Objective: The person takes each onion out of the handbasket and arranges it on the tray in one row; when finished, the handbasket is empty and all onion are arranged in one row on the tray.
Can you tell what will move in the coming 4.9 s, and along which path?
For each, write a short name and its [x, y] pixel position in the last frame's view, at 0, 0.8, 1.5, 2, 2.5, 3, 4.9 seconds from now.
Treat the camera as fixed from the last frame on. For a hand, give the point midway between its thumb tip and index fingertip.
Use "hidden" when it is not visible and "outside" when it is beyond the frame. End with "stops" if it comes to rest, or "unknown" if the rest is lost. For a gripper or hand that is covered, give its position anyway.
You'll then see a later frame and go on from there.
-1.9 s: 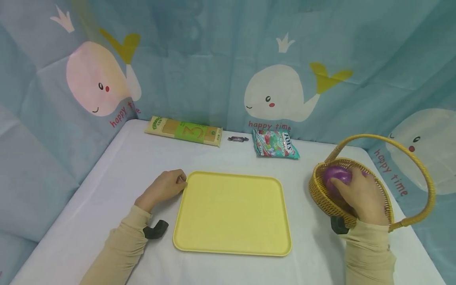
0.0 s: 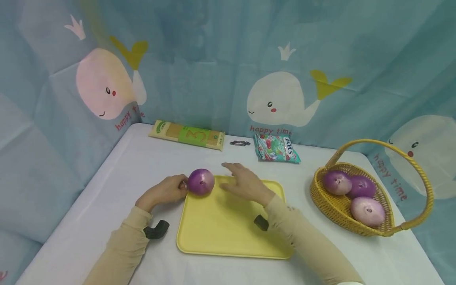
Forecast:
purple onion: [337, 183] [334, 182] [338, 167] [261, 178] [242, 182] [228, 180] [226, 181]
right hand: [216, 175] [333, 181] [336, 167] [259, 176] [239, 181] [224, 180] [362, 205]

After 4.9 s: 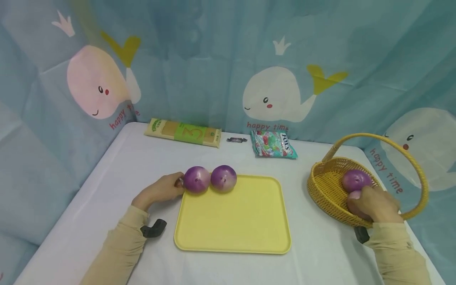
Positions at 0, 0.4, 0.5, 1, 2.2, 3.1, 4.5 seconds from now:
pale pink onion: [361, 203] [359, 194] [354, 182] [277, 168] [248, 181] stops
right hand: [358, 199] [356, 184] [351, 178] [272, 165] [241, 180] [241, 181] [342, 163]

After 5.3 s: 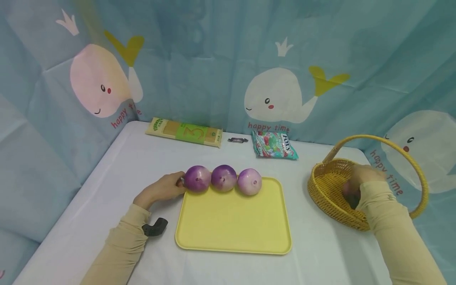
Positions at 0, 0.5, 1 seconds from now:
dark purple onion: [342, 173] [333, 166] hidden

